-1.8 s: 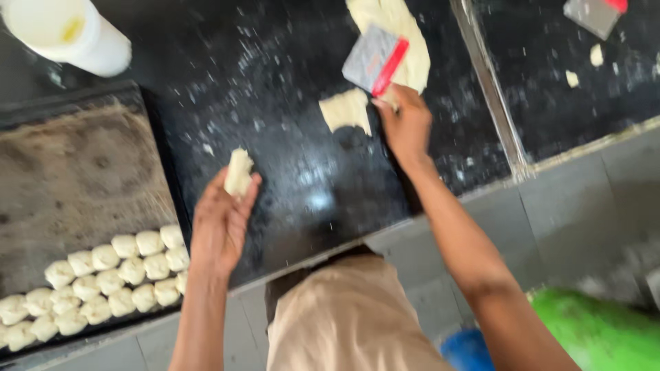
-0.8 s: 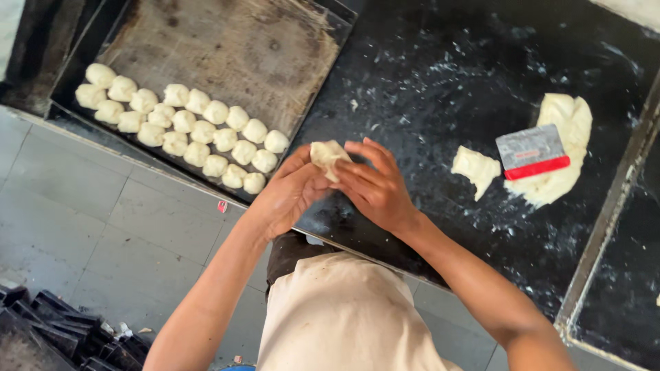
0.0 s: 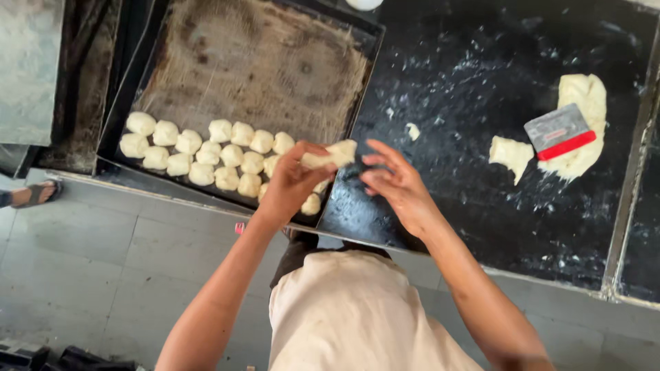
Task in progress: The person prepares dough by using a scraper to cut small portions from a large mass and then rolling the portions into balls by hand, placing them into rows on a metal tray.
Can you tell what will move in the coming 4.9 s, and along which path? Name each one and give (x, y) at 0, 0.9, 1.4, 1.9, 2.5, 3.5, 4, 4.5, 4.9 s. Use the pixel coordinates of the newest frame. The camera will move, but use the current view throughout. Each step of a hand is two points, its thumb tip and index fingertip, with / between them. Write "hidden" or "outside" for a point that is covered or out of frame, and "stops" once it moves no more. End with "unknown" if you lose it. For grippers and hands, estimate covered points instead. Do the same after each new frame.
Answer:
small dough portion: (330, 156) hidden hidden (254, 148) stops
small dough portion: (510, 155) (510, 155) (510, 155) (462, 155) (411, 162) (339, 170) (334, 203) (234, 133) (226, 135)
left hand: (329, 170)/(323, 155) (189, 176)/(159, 136) (243, 146)/(236, 122) (448, 174)/(455, 135) (410, 186)/(417, 162) (336, 179)/(335, 157) (340, 215)/(337, 180) (181, 199)/(169, 175) (243, 164)/(235, 151)
right hand: (370, 175)/(377, 144) (236, 193)/(207, 163) (390, 174)/(389, 159) (486, 155)/(486, 137) (425, 174)/(423, 148) (355, 193)/(343, 183) (332, 203)/(318, 178) (242, 127)/(224, 117) (374, 194)/(362, 187)

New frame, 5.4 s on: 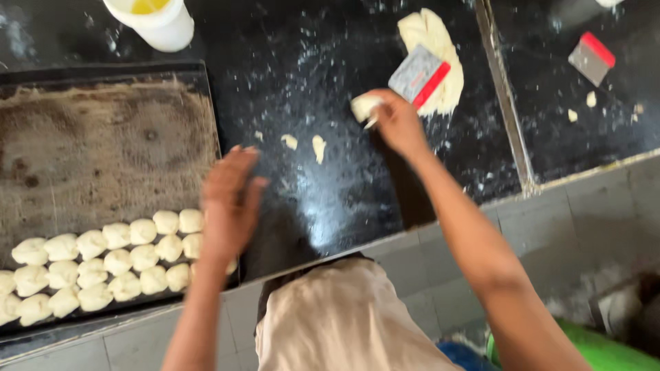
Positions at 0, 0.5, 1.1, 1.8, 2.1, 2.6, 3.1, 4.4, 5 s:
metal dough scraper with red handle: (419, 77) (419, 77) (419, 77) (419, 77) (419, 77) (419, 77) (419, 77) (419, 77) (416, 39)
small dough portion: (365, 107) (235, 164) (262, 180) (202, 192) (172, 227) (113, 242) (87, 245) outside outside
left hand: (254, 182)/(250, 162) (209, 174)/(209, 152) (266, 191)/(234, 159) (228, 179)/(226, 158) (213, 219)/(213, 193) (169, 222)/(167, 192) (141, 228)/(132, 198) (53, 241)/outside (268, 180)/(259, 147)
right hand: (375, 113)/(367, 99) (322, 104)/(316, 65) (271, 167)/(262, 154) (246, 197)/(230, 172) (226, 199)/(214, 181) (189, 230)/(175, 222) (234, 197)/(230, 159) (309, 154)/(302, 144) (408, 71)/(402, 42)

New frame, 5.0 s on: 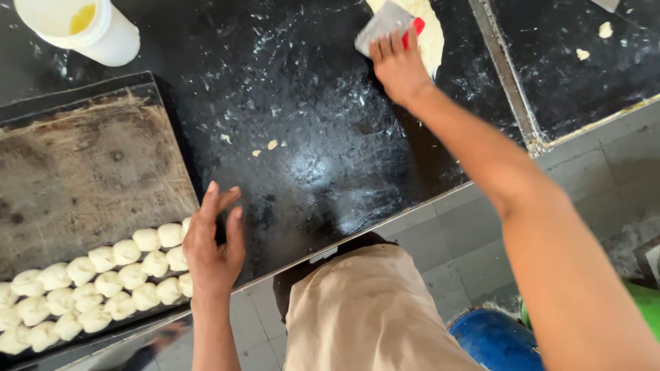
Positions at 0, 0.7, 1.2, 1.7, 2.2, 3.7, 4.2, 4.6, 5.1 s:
metal dough scraper with red handle: (389, 30) (265, 76) (265, 76) (265, 76) (265, 76) (340, 74) (372, 42) (411, 15) (372, 25)
large dough slab: (425, 31) (407, 44) (418, 36) stops
long dough strip: hidden hidden (381, 123) (358, 125) (301, 118) hidden hidden hidden hidden
small dough portion: hidden hidden hidden hidden hidden (263, 144) (263, 144) (258, 142) (239, 146)
small dough portion: hidden hidden hidden hidden hidden (284, 133) (284, 133) (284, 133) (292, 105)
left hand: (234, 212)/(214, 186) (260, 216)/(244, 194) (340, 161)/(327, 141) (324, 146)/(316, 128) (248, 156)/(237, 139) (267, 162)/(256, 139) (264, 160)/(252, 136) (261, 159)/(256, 146) (226, 147)/(217, 135)
right hand: (388, 65)/(377, 35) (359, 6)/outside (378, 157)/(384, 144) (401, 110)/(415, 93) (267, 164)/(262, 135) (335, 58)/(348, 34) (369, 34)/(380, 20) (440, 2)/outside (309, 128)/(316, 112)

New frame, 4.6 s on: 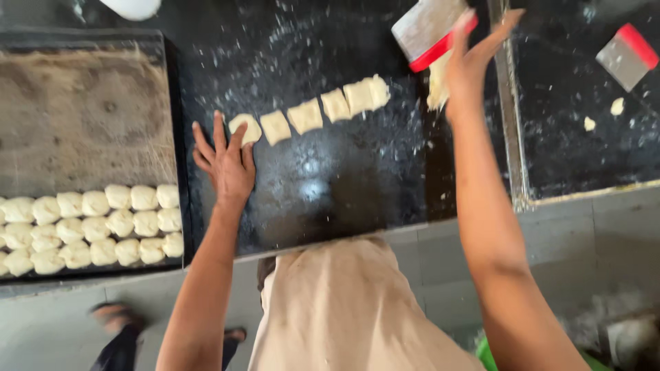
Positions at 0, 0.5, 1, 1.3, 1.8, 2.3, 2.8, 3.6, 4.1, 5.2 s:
metal dough scraper with red handle: (433, 31) (389, 29) stops
small dough portion: (244, 129) (218, 130) (228, 139) (223, 153) stops
small dough portion: (275, 127) (286, 99) (250, 167) (241, 159) (177, 174) (135, 210) (168, 183) (95, 224) outside outside
small dough portion: (305, 116) (305, 116) (305, 116) (305, 116) (305, 116) (305, 116) (305, 116) (305, 116) (305, 116) (268, 152)
left hand: (248, 146)/(246, 132) (207, 128)/(202, 113) (227, 141)/(224, 129) (216, 182)/(202, 140) (146, 204)/(145, 172) (115, 241)/(97, 233) (145, 201)/(146, 178) (109, 234)/(105, 203) (8, 208)/outside (261, 156)/(262, 134)
right hand: (464, 23)/(510, 10) (289, 128)/(298, 114) (246, 204)/(242, 183) (230, 166)/(215, 153) (161, 193)/(142, 184) (106, 216)/(84, 196) (144, 245)/(134, 238) (63, 235)/(67, 217) (272, 189)/(277, 173) (271, 159)/(277, 148)

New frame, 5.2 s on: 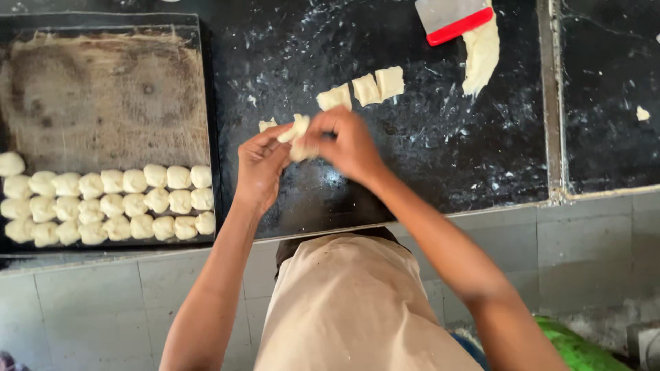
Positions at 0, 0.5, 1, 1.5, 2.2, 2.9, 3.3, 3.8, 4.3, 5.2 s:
small dough portion: (268, 126) (268, 126) (268, 126) (268, 126) (268, 126) (268, 126) (273, 138) (237, 138) stops
small dough portion: (298, 137) (247, 160) (184, 158) (138, 194) outside stops
small dough portion: (334, 99) (334, 99) (334, 99) (334, 99) (334, 99) (266, 93) (229, 122) (267, 140) (215, 137) (219, 167)
left hand: (291, 140)/(292, 120) (251, 156)/(258, 133) (208, 164)/(197, 146) (153, 189)/(165, 158) (44, 206)/(23, 193) (249, 134)/(231, 91) (239, 131)/(238, 109) (272, 148)/(279, 123) (197, 159)/(173, 132) (180, 187)/(191, 157)
right hand: (304, 142)/(309, 132) (265, 154)/(246, 133) (274, 183)/(269, 139) (166, 205)/(141, 202) (45, 174)/(5, 169) (293, 96)/(274, 56) (292, 140)/(281, 126) (283, 158)/(267, 135) (210, 165)/(202, 152) (185, 183)/(158, 166)

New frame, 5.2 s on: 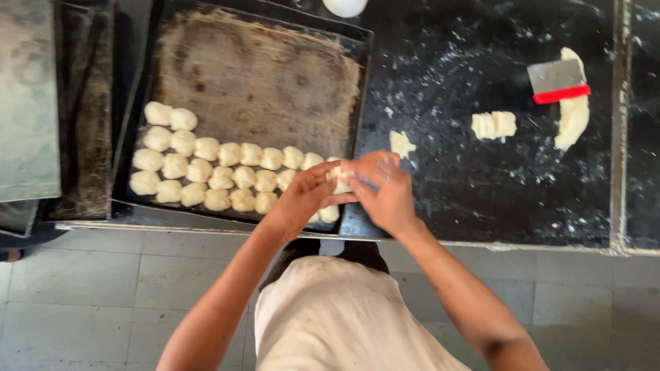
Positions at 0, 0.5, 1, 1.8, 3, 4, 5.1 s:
small dough portion: (340, 178) (240, 128) (214, 150) stops
small dough portion: (484, 126) (484, 126) (484, 126) (497, 147) (460, 181) (348, 189) (291, 153)
left hand: (336, 183)/(346, 163) (217, 216)/(191, 192) (346, 225)/(334, 195) (461, 183)/(471, 155) (434, 182)/(435, 158) (334, 189)/(324, 175) (301, 179)/(286, 155)
right hand: (347, 181)/(344, 160) (235, 146)/(225, 119) (350, 195)/(348, 192) (477, 151)/(472, 135) (443, 188)/(443, 174) (360, 208)/(351, 200) (451, 179)/(450, 172)

